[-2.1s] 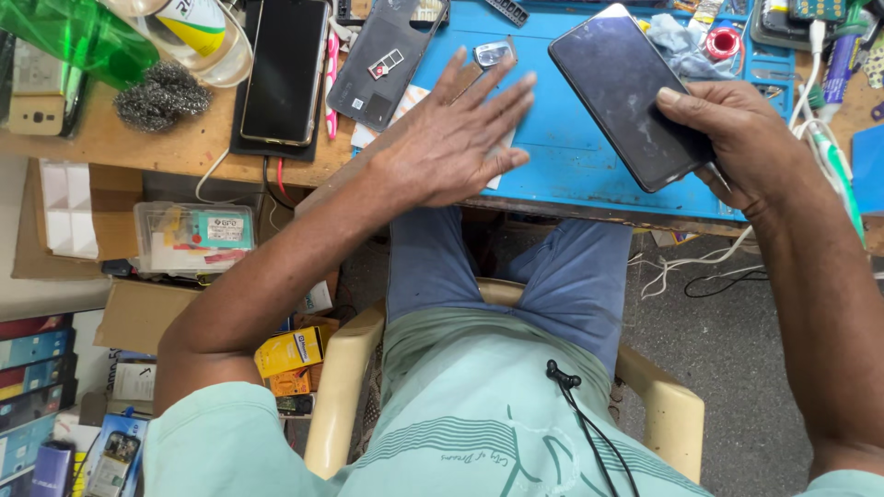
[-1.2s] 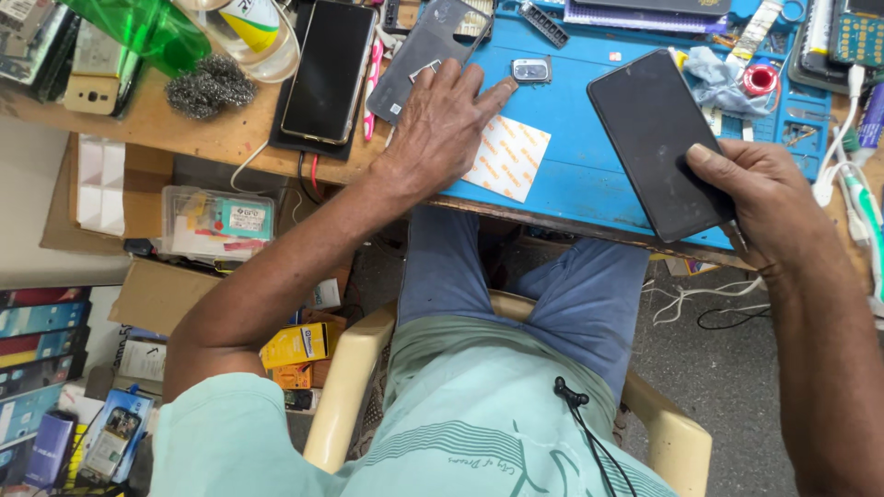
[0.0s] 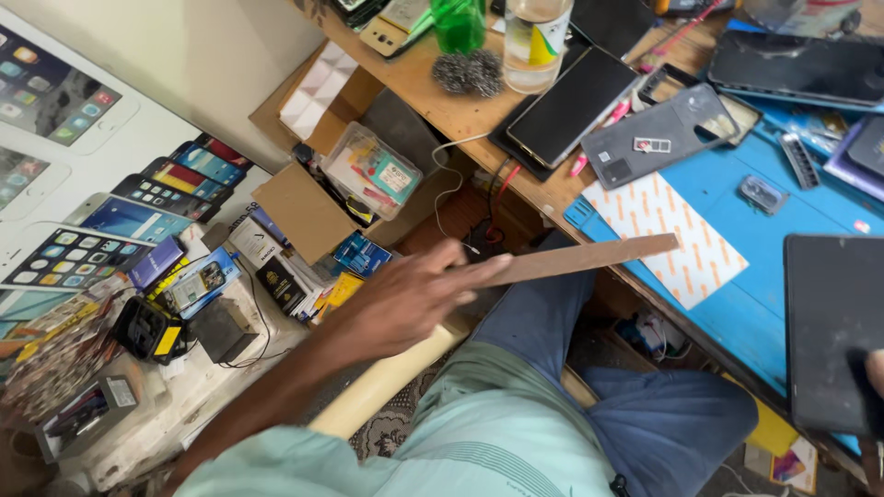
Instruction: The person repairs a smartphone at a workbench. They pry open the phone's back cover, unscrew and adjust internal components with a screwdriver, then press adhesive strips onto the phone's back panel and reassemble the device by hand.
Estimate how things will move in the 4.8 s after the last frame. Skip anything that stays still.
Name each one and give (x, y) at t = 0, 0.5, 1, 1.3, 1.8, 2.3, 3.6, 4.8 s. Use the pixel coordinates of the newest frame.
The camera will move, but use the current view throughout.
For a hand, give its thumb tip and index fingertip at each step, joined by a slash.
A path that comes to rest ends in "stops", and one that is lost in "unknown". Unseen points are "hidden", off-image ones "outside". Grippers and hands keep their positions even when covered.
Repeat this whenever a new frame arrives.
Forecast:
black smartphone without back cover: (837, 331) (754, 350) (756, 334) (764, 349) (756, 382) (750, 369) (783, 308) (877, 282)
rusty flat metal file: (566, 260) (395, 182) (398, 101) (391, 96) (408, 134) (438, 205) hidden hidden
precision screwdriver: hidden hidden hidden hidden hidden (823, 431) outside outside
left hand: (459, 302)/(495, 268) (352, 232)/(360, 201) (377, 127)/(386, 99) (364, 137)/(373, 102) (393, 128)/(384, 128) (709, 399)/(782, 312) (743, 431)/(837, 363) outside
right hand: (839, 340)/(815, 336) (778, 372)/(759, 366) (800, 375)/(769, 380) (795, 379)/(765, 374) (787, 419)/(759, 407) (784, 421)/(809, 440) outside outside

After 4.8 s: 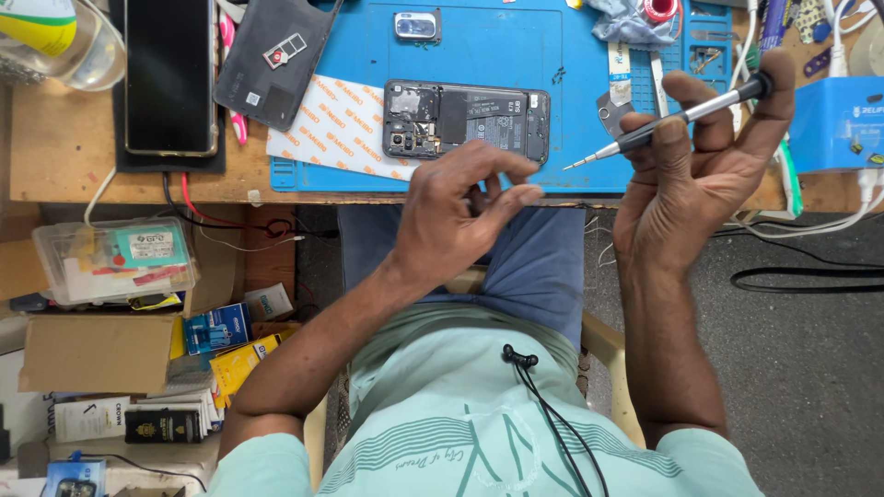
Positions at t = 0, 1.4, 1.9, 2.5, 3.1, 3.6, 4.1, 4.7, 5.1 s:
black smartphone without back cover: (467, 121) (450, 76) (445, 31) (445, 31) (445, 31) (463, 6) (477, 33) (477, 33) (485, 70)
precision screwdriver: (668, 124) (584, 71) (584, 23) outside outside outside (616, 9) (660, 24) (709, 33)
left hand: (533, 197)/(525, 181) (493, 124)/(497, 94) (559, 81)/outside (560, 50)/outside (579, 40)/outside (506, 6)/outside outside (509, 45)/(515, 22) (560, 94)/(555, 78)
right hand: (665, 127)/(768, 80) (545, 92)/(619, 15) (561, 46)/outside (564, 32)/outside (581, 16)/outside (586, 19)/outside (587, 47)/outside (617, 69)/outside (661, 62)/outside

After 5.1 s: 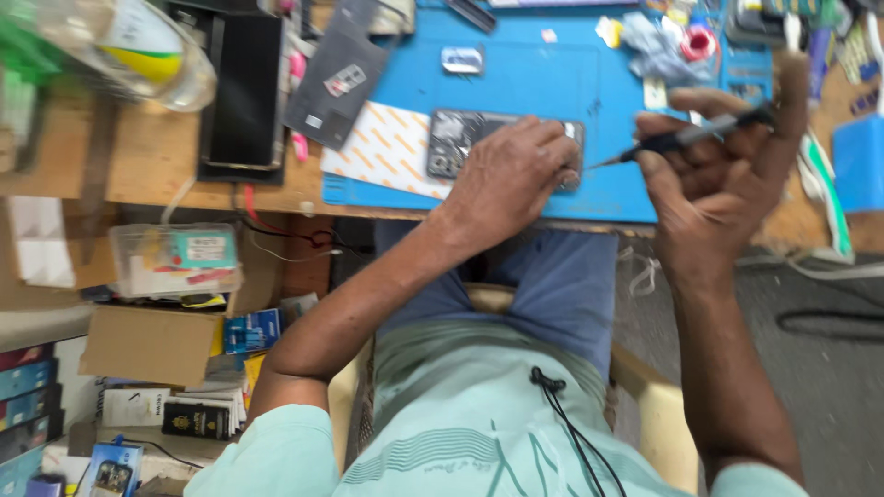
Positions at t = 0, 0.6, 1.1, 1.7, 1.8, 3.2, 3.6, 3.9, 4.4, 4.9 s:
precision screwdriver: (680, 138) (651, 160) (627, 168) (596, 152) (599, 142) (599, 116) (616, 132) (635, 128) (683, 128) (659, 139)
left hand: (564, 169)/(559, 157) (482, 102)/(489, 93) (531, 192)/(548, 159) (573, 171)/(593, 86) (581, 167)/(595, 70) (596, 163)/(605, 92) (555, 138)/(564, 108) (551, 150)/(561, 139) (554, 167)/(563, 156) (541, 156)/(549, 137)
right hand: (647, 152)/(797, 91) (623, 165)/(740, 140) (605, 171)/(666, 126) (588, 154)/(614, 98) (591, 154)/(615, 96) (572, 146)/(630, 84) (593, 150)/(649, 85) (611, 142)/(697, 74) (649, 139)/(775, 96) (640, 156)/(745, 122)

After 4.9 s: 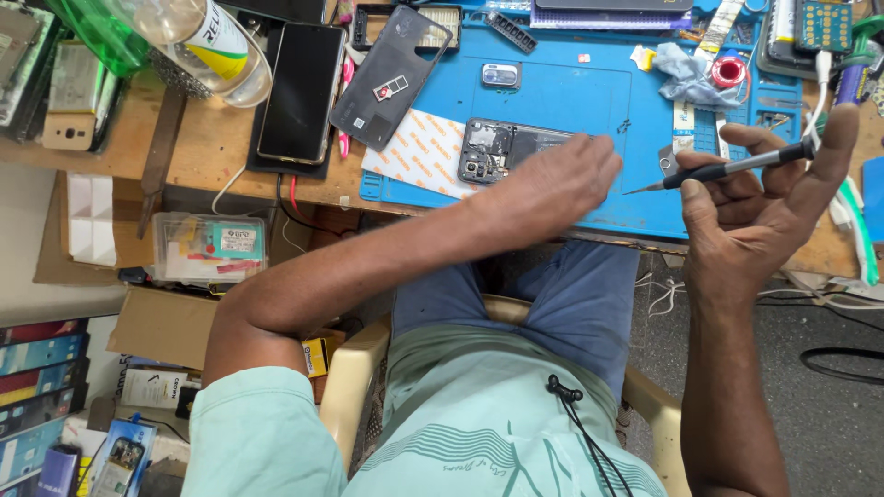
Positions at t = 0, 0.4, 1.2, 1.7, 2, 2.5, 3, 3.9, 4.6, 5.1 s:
black smartphone without back cover: (528, 156) (528, 156) (528, 156) (528, 156) (528, 156) (528, 156) (528, 156) (528, 156) (534, 211) (542, 218)
precision screwdriver: (718, 170) (710, 164) (717, 169) (722, 170) (722, 170) (737, 182) (748, 203) (768, 223) (764, 205) (728, 210)
left hand: (583, 179)/(593, 160) (483, 83)/(496, 80) (467, 86)/(461, 83) (466, 93)/(464, 90) (481, 94)/(478, 89) (487, 104)/(483, 101) (483, 112)/(474, 108) (639, 137)/(626, 135) (580, 263)/(600, 193) (587, 272)/(604, 213)
right hand: (693, 186)/(827, 157) (680, 176)/(811, 146) (688, 173)/(827, 151) (691, 181)/(823, 164) (690, 177)/(882, 119) (705, 199)/(860, 174) (718, 209)/outside (731, 224)/outside (719, 207)/outside (689, 205)/(823, 171)

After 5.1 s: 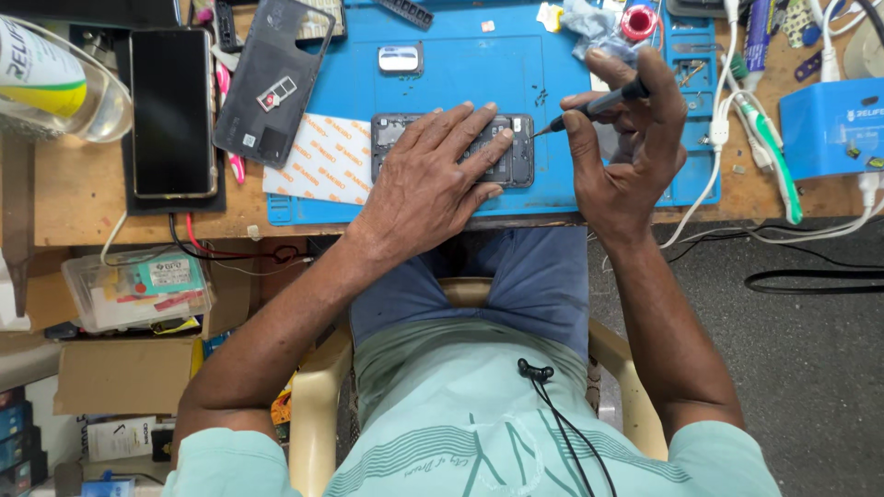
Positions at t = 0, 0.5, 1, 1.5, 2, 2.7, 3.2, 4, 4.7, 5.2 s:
black smartphone without back cover: (453, 150) (452, 154) (454, 169) (454, 169) (454, 169) (454, 169) (454, 169) (442, 160) (459, 163) (476, 179)
precision screwdriver: (591, 108) (569, 116) (538, 132) (527, 133) (515, 129) (565, 107) (575, 109) (575, 98) (556, 107) (532, 106)
left hand: (499, 191)/(504, 135) (501, 195)/(507, 138) (505, 139)/(507, 58) (507, 136)/(519, 53) (519, 150)/(558, 93) (555, 147)/(574, 75) (510, 108)/(519, 98) (506, 177)/(508, 122) (496, 181)/(500, 127) (507, 129)/(542, 49)
right hand: (566, 111)/(646, 55) (537, 126)/(598, 70) (518, 150)/(547, 91) (511, 135)/(541, 73) (518, 141)/(548, 73) (536, 137)/(582, 68) (538, 134)/(624, 43) (544, 105)/(623, 39) (517, 112)/(577, 35) (520, 110)/(539, 37)

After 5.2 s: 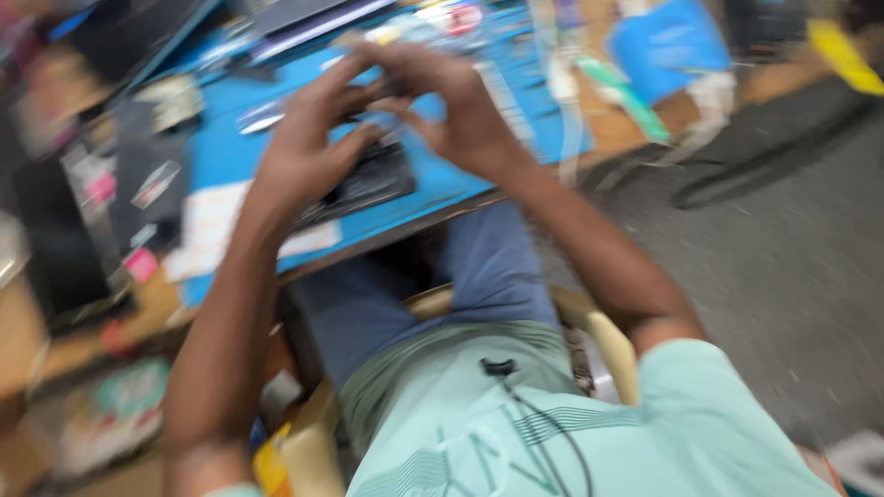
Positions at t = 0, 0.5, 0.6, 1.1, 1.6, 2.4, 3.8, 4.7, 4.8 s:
precision screwdriver: (381, 99) (404, 66) (405, 67) (418, 63) (441, 77) (535, 81) stops
left hand: (379, 130)/(377, 47) (413, 104)/(390, 6) (412, 100)/(387, 6) (434, 113)/(416, 30) (421, 143)/(420, 98) (429, 108)/(426, 118) (439, 123)/(437, 116) (438, 112)/(433, 110) (440, 110)/(436, 106)
right hand: (379, 107)/(351, 35) (403, 78)/(383, 3) (409, 86)/(386, 13) (415, 90)/(407, 26) (432, 85)/(446, 29) (521, 95)/(601, 41) (520, 98)/(592, 42) (516, 96)/(583, 34) (515, 95)/(582, 33)

